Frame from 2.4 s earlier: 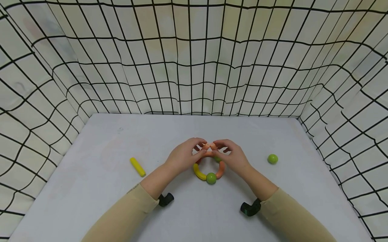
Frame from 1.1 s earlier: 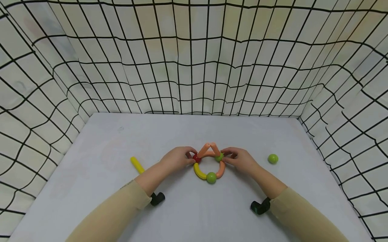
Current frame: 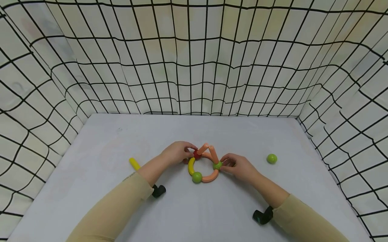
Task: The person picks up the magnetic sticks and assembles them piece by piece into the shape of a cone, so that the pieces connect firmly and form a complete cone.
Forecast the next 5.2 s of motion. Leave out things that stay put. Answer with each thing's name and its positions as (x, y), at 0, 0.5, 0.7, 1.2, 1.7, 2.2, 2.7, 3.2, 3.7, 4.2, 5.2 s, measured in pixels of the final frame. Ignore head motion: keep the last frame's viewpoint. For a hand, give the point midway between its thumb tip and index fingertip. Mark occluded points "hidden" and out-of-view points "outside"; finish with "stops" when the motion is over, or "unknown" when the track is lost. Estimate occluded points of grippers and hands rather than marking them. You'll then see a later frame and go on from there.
straight yellow magnetic stick: (136, 166) (136, 166) (136, 166) (136, 166) (136, 166) (136, 166) (137, 167) (140, 166) (141, 165) (142, 164) (160, 155)
left hand: (188, 153) (189, 151) (189, 151) (177, 146) (149, 150) (131, 157) (133, 162) (136, 162) (138, 161) (137, 160) (155, 152)

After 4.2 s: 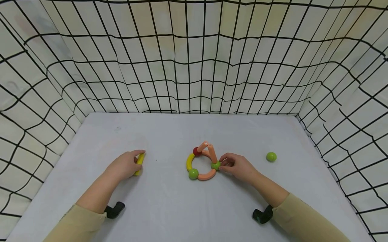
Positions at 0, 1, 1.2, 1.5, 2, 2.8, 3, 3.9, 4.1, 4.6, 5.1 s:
straight yellow magnetic stick: (139, 164) (158, 155) (168, 156) (182, 157) (194, 158) (199, 160) stops
left hand: (135, 160) (154, 152) (163, 151) (175, 153) (187, 155) (192, 157) (192, 157) (193, 161) stops

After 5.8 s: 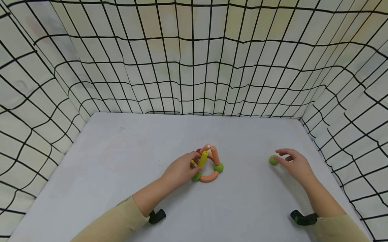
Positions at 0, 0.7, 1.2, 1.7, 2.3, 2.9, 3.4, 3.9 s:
green magnetic ball: (273, 160) (274, 160) (273, 160) (266, 153) (240, 147) (216, 143) (212, 145) (210, 146)
right hand: (266, 154) (265, 158) (263, 157) (256, 151) (231, 146) (207, 143) (203, 145) (202, 145)

